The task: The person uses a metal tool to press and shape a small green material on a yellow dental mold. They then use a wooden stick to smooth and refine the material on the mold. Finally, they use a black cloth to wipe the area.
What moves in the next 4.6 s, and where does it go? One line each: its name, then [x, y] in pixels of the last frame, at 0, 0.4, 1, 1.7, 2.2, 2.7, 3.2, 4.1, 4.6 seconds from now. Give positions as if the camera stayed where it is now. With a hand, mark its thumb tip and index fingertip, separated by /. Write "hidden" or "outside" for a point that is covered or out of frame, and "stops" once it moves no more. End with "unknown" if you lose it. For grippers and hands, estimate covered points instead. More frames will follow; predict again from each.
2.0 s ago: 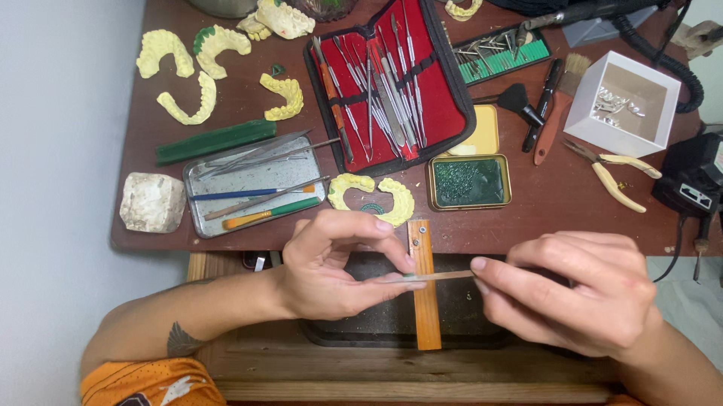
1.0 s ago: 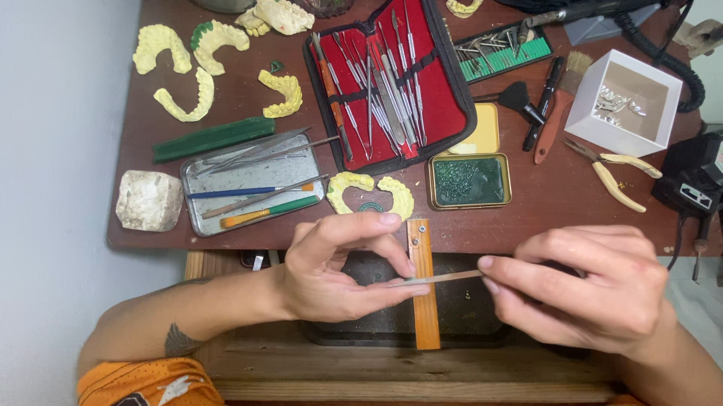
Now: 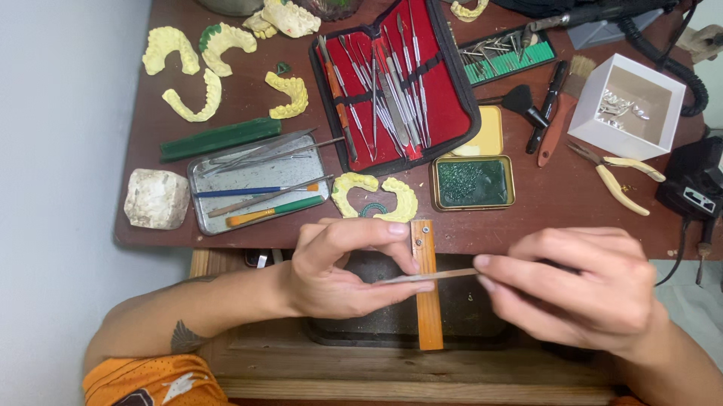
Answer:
flat metal needle file: [437, 275] [469, 270] [436, 278] [451, 273] [476, 258] [465, 271] [442, 275] [478, 244] [477, 248]
small green wax piece: hidden [412, 279] hidden hidden hidden [411, 275] [411, 270] [412, 261] [411, 263]
left hand: [430, 287]/[399, 230] [429, 285]/[396, 234] [428, 295]/[396, 248] [426, 296]/[388, 254] [417, 281]/[404, 267] [417, 291]/[372, 269] [421, 297]/[378, 277] [415, 282]/[404, 269] [415, 279]/[400, 250]
right hand: [481, 277]/[483, 263] [512, 256]/[516, 250] [475, 270]/[478, 259] [492, 260]/[493, 255] [519, 243]/[528, 237] [502, 258]/[506, 252] [486, 269]/[489, 262] [522, 233]/[529, 230] [522, 239]/[529, 234]

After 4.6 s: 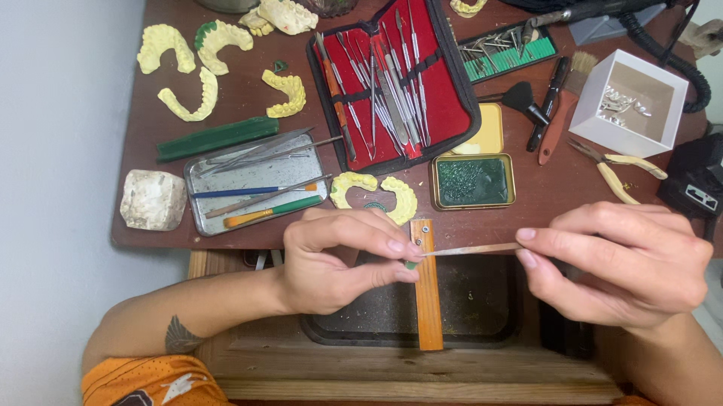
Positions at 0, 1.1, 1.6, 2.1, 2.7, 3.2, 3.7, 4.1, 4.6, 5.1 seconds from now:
flat metal needle file: [477, 249] [476, 255] [469, 265] [457, 269] [442, 275] [442, 276] [444, 279] [443, 279] [467, 271] [445, 274]
small green wax piece: [410, 265] [406, 264] [407, 267] hidden hidden hidden hidden hidden [411, 282] hidden
left hand: [414, 281]/[399, 252] [414, 281]/[394, 270] [413, 283]/[391, 268] [419, 290]/[393, 279] [420, 294]/[376, 286] [425, 295]/[378, 286] [421, 296]/[377, 288] [419, 295]/[372, 270] [417, 295]/[378, 271] [414, 294]/[377, 264]
right hand: [522, 240]/[530, 234] [520, 243]/[528, 237] [511, 254]/[515, 248] [498, 259]/[503, 252] [484, 269]/[487, 262] [483, 272]/[489, 266] [489, 274]/[491, 266] [487, 279]/[492, 269] [511, 257]/[518, 252] [481, 267]/[489, 258]

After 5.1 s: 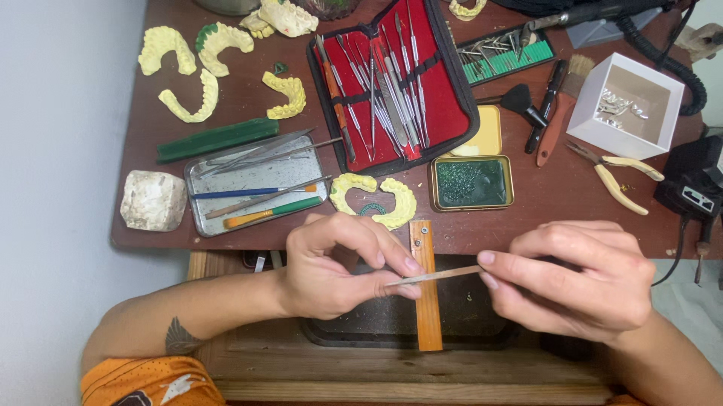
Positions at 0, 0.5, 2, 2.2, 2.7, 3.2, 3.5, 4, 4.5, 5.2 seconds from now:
flat metal needle file: [444, 274] [443, 276] [450, 275] [442, 272] [485, 258] [481, 260] [476, 267] [450, 274] [447, 271] [472, 262]
left hand: [413, 294]/[377, 264] [415, 295]/[380, 266] [424, 281]/[398, 259] [421, 276]/[398, 256] [423, 282]/[411, 256] [417, 282]/[397, 267] [418, 285]/[397, 253] [421, 291]/[401, 257] [420, 291]/[400, 256] [415, 288]/[393, 266]
right hand: [480, 267]/[487, 258] [484, 270]/[490, 264] [493, 271]/[495, 264] [485, 274]/[486, 263] [531, 250]/[536, 240] [527, 248]/[531, 240] [517, 251]/[524, 248] [492, 269]/[495, 259] [487, 269]/[495, 260] [514, 249]/[523, 244]

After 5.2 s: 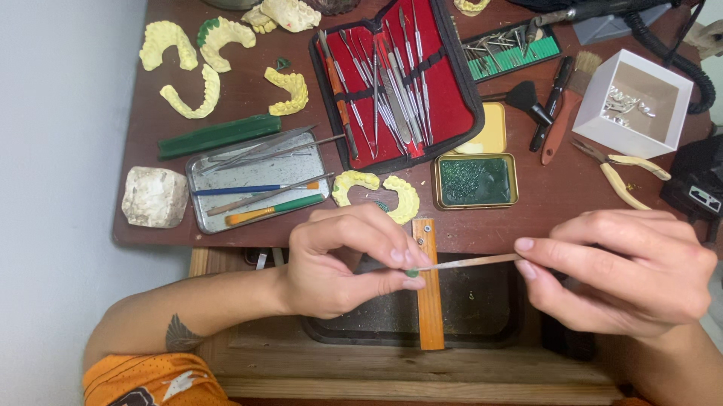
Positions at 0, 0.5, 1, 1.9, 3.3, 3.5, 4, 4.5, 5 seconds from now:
flat metal needle file: [476, 262] [468, 282] [469, 281] [469, 275] [461, 275] [458, 274] [482, 267] [464, 277] [464, 278]
left hand: [418, 288]/[396, 265] [417, 287]/[395, 261] [415, 286]/[404, 277] [418, 288]/[391, 259] [416, 293]/[378, 244] [416, 293]/[379, 242] [414, 295]/[379, 242] [416, 293]/[384, 245] [418, 296]/[388, 245]
right hand: [519, 249]/[528, 244] [507, 263]/[512, 259] [508, 264]/[515, 260] [511, 257]/[515, 252] [501, 267]/[507, 258] [496, 269]/[503, 258] [528, 252]/[530, 244] [505, 263]/[510, 256] [506, 267]/[510, 259]

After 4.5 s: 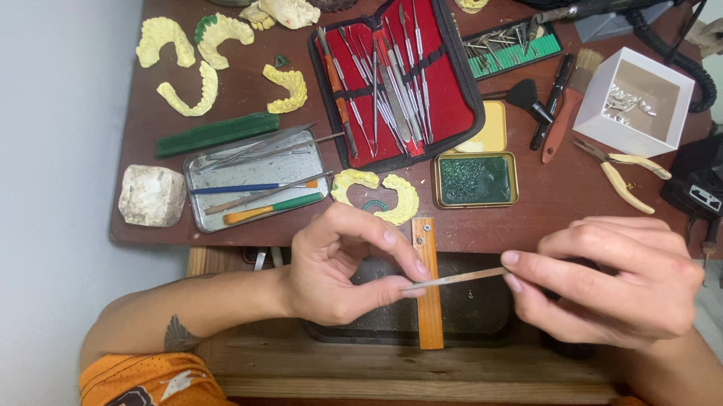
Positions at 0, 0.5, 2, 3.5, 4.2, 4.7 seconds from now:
flat metal needle file: [464, 277] [464, 278] [455, 277] [455, 272] [447, 270] [448, 270]
left hand: [415, 293]/[384, 244] [417, 296]/[387, 245] [418, 291]/[382, 254] [425, 287]/[402, 257] [425, 290]/[398, 261] [423, 293]/[396, 264]
right hand: [505, 263]/[510, 256] [506, 267]/[510, 259] [496, 267]/[501, 261] [494, 258]/[498, 252] [486, 259]/[491, 252] [487, 262]/[493, 253]

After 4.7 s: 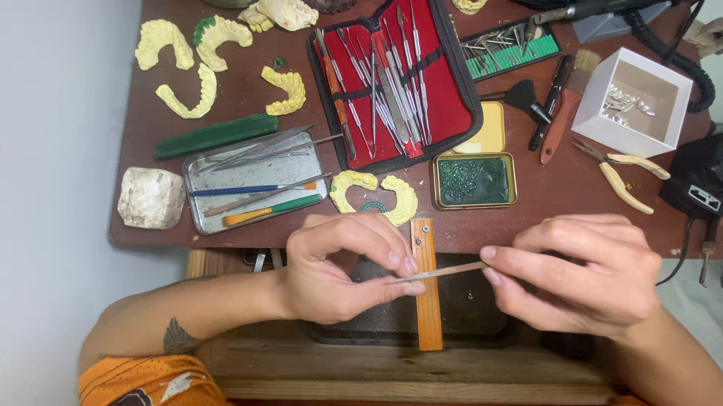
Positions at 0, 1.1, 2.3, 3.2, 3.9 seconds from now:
flat metal needle file: [446, 271] [481, 272] [463, 276] [460, 280] [478, 266]
right hand: [485, 262]/[491, 254] [521, 255]/[528, 246] [499, 263]/[505, 255] [497, 266]/[503, 257] [522, 251]/[530, 245]

